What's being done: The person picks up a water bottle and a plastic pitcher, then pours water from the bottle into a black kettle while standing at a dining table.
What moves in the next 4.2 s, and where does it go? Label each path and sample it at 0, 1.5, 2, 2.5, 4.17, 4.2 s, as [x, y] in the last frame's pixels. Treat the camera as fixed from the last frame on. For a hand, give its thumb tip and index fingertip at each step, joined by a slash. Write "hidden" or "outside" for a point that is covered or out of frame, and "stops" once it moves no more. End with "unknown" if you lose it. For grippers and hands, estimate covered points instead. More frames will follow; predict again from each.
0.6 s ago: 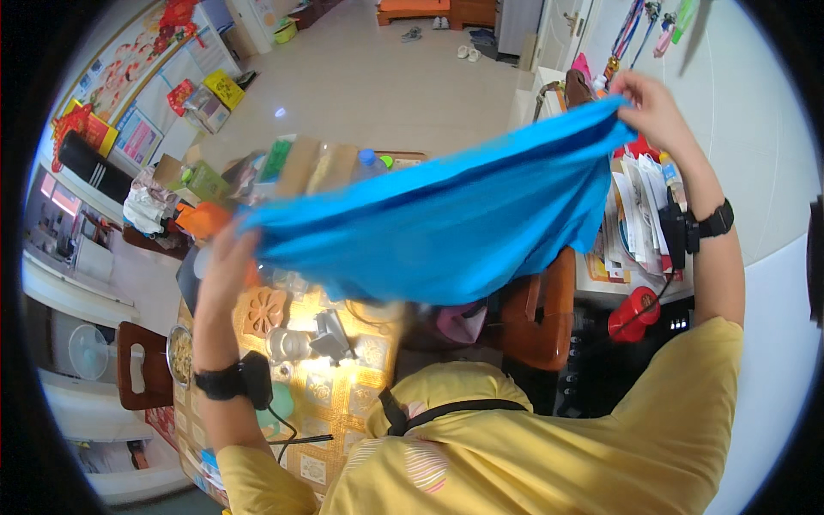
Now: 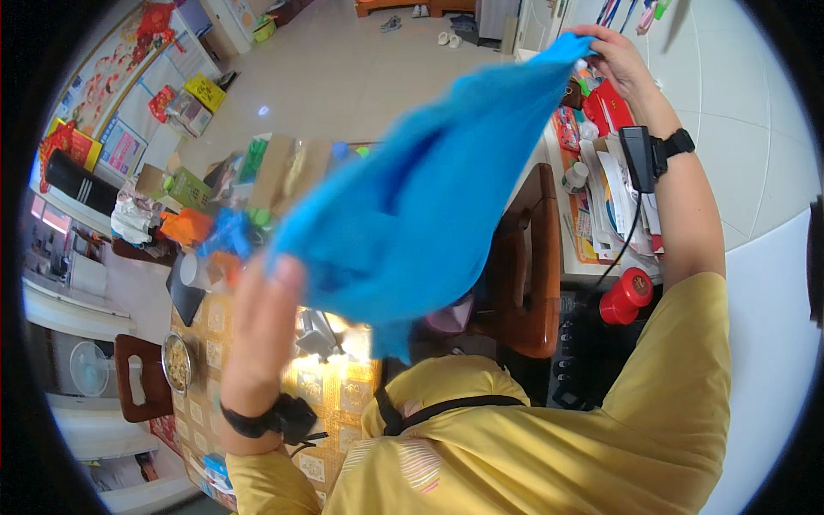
blue cloth garment: [418, 206] [475, 268] stops
green plastic pitcher: hidden [256, 400] [259, 408] [234, 386] [226, 321] [226, 320]
left hand: [285, 271]/[303, 243] [226, 415]/[234, 412] [232, 422]/[240, 416] [203, 402]/[210, 393] [196, 332]/[209, 337] [195, 333]/[209, 337]
right hand: [586, 41]/[571, 27] [286, 353]/[266, 318] [292, 355]/[276, 325] [288, 357]/[277, 326] [335, 355]/[332, 342] [335, 354]/[333, 343]

